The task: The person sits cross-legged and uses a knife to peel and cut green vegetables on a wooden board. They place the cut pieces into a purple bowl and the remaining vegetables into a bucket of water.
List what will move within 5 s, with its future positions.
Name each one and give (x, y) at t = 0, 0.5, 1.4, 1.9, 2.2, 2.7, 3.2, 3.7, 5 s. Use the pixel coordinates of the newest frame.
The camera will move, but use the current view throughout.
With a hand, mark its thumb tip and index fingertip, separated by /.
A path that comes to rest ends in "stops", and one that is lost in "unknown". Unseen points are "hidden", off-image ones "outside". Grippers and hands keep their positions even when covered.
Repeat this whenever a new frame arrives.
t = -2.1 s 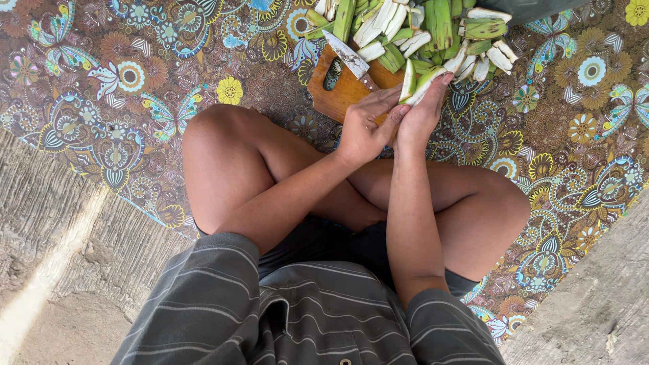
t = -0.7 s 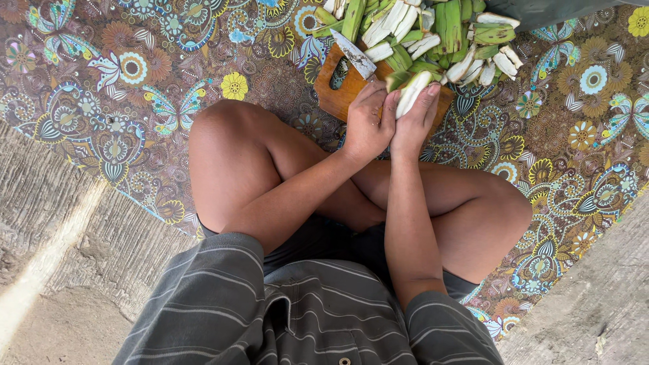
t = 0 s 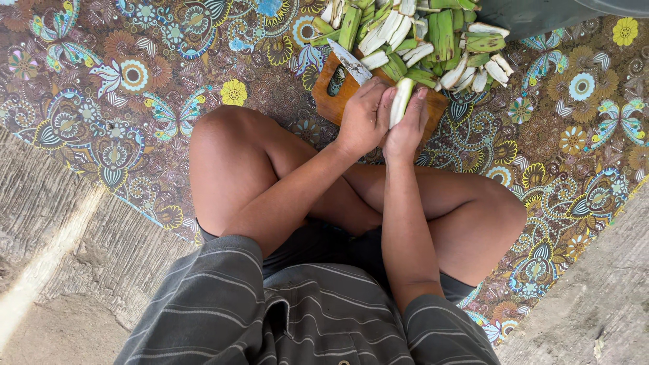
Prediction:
pale peeled banana piece: (401, 102) (398, 97) (400, 100) (389, 100) (388, 101) (390, 96) (396, 91) (405, 86) (403, 96)
left hand: (391, 89)/(395, 103) (391, 84)/(381, 97) (396, 90)/(386, 101) (375, 88)/(379, 102) (372, 89)/(375, 101) (380, 93)/(383, 98) (385, 84)/(386, 90) (402, 101)/(389, 99) (384, 102)/(387, 101)
right hand: (425, 89)/(398, 89) (409, 86)/(402, 70) (424, 90)/(406, 88) (411, 90)/(397, 78) (410, 91)/(389, 91) (414, 86)/(396, 84) (413, 75)/(394, 75) (417, 81)/(410, 68) (421, 85)/(410, 75)

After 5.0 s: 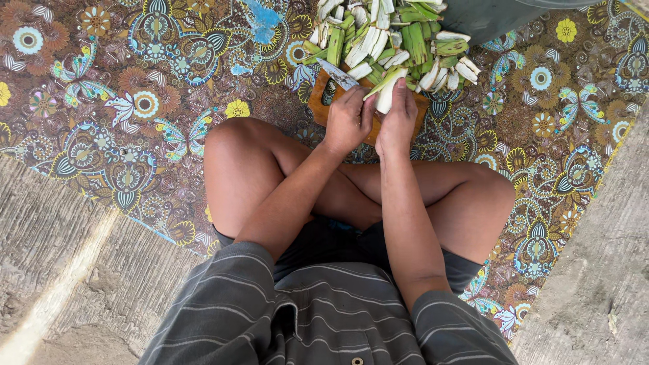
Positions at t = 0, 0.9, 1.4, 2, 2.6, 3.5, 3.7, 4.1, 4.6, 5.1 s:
pale peeled banana piece: (388, 91) (376, 87) (382, 79) (381, 85) (388, 93) (381, 91) (381, 94) (387, 94) (397, 94) (400, 95)
left hand: (374, 95)/(376, 95) (366, 87)/(368, 100) (378, 91)/(371, 84) (373, 92)/(375, 87) (376, 88)/(383, 91) (368, 79)/(370, 77) (368, 78)/(370, 81) (384, 85)/(382, 79) (384, 84)/(386, 87) (387, 108)/(390, 111)
right hand: (402, 81)/(392, 76) (385, 81)/(375, 76) (391, 74)/(386, 72) (389, 82)/(387, 72) (399, 80)/(388, 84) (392, 82)/(382, 77) (400, 86)/(379, 93) (403, 87)/(388, 80) (417, 66)/(395, 73) (424, 74)/(409, 74)

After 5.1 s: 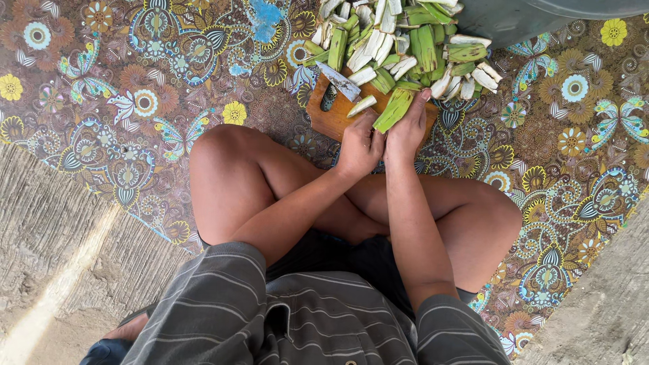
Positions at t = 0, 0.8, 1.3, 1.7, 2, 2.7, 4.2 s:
pale peeled banana piece: (398, 109) (388, 117) (386, 120) (386, 115) (388, 115) (376, 113) (387, 104)
wide green banana peel: (393, 109) (385, 117) (367, 108) (383, 113) (379, 110) (369, 115) (364, 105)
left hand: (381, 123)/(385, 127) (385, 118)/(388, 128) (384, 115)/(387, 136) (380, 123)/(381, 109) (383, 117)/(385, 126) (373, 112)/(371, 110) (378, 118)/(375, 116)
right hand: (424, 89)/(411, 85) (416, 94)/(387, 87) (432, 95)/(392, 92) (407, 98)/(387, 88) (412, 96)/(392, 90) (392, 94)/(374, 108) (407, 96)/(394, 88)

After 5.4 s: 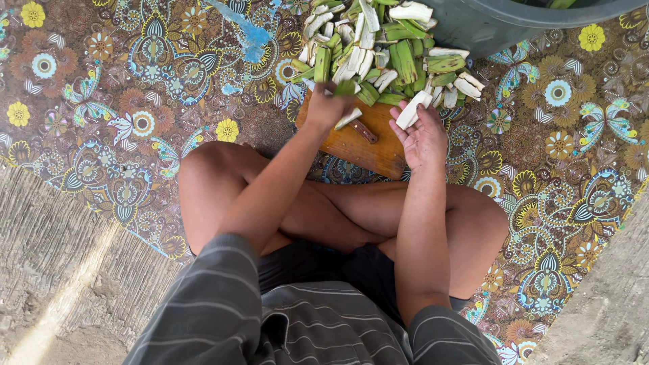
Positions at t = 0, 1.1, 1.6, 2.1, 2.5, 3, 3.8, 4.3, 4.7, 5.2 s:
pale peeled banana piece: (413, 111) (406, 114) (404, 103) (382, 96) (350, 68) outside outside stops
left hand: (358, 98)/(340, 86) (362, 55)/(372, 35) (392, 39)/outside (370, 105)/(378, 88) (337, 75)/(341, 59) outside unknown
right hand: (419, 107)/(419, 101) (411, 113)/(410, 105) (397, 110)/(411, 97) (386, 104)/(398, 88) (364, 84)/(375, 56) outside outside outside outside outside

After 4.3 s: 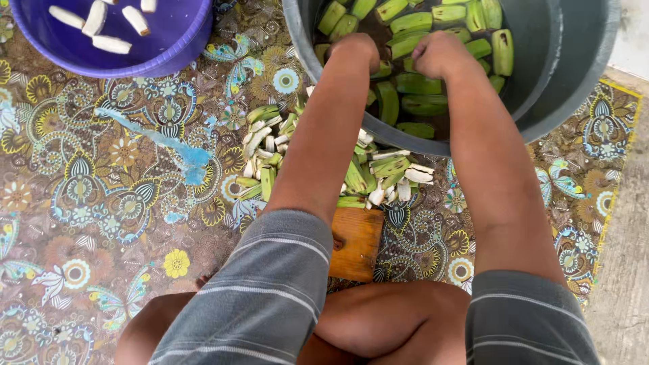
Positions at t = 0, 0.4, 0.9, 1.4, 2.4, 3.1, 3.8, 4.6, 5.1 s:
knife with wooden handle: (301, 234) (301, 234) (301, 234) (301, 234) (309, 216) (351, 209) (349, 156) (357, 241) (365, 230)
green unpeeled banana piece: hidden hidden hidden (408, 29) (251, 214) (257, 227) (263, 213) (317, 256) (320, 265)
left hand: (367, 67)/(366, 73) (370, 63)/(371, 69) (380, 44)/(379, 56) (411, 14)/(407, 2) (257, 223)/(251, 208) (261, 227)/(245, 217) (268, 224)/(259, 204) (307, 257)/(311, 230) (328, 280)/(325, 250)
right hand: (418, 62)/(413, 59) (418, 75)/(427, 54) (408, 72)/(421, 55) (412, 75)/(421, 24) (322, 236)/(327, 222) (332, 239)/(353, 237) (347, 182)/(366, 174) (329, 271)/(332, 277) (335, 260)/(353, 268)

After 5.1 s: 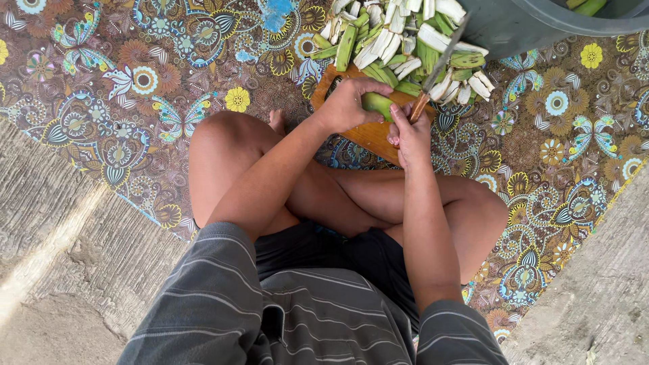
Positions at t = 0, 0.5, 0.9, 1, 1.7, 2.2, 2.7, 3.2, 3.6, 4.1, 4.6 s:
knife with wooden handle: (431, 81) (422, 97) (425, 82) (424, 81) (435, 85) (432, 82) (438, 82) (441, 89) (427, 92) (445, 85) (446, 82)
green unpeeled banana piece: (379, 105) (383, 97) (373, 98) (374, 98) (385, 95) (381, 87) (387, 94) (387, 88) (385, 92) stops
left hand: (383, 119)/(391, 88) (379, 87)/(377, 67) (368, 99)/(385, 72) (369, 98)/(386, 73) (381, 88)/(381, 72) (376, 80)/(373, 71) (387, 93)/(385, 76) (381, 90)/(381, 64) (379, 89)/(384, 66) (378, 95)/(384, 66) (378, 84)/(379, 62)
right hand: (394, 105)/(406, 118) (379, 113)/(399, 108) (384, 110)/(396, 122) (380, 112)/(396, 118) (389, 110)/(406, 116) (387, 117)/(403, 115) (391, 117)/(410, 114) (392, 110)/(412, 115) (385, 109)/(406, 96) (395, 106)/(413, 116) (395, 110)/(411, 116)

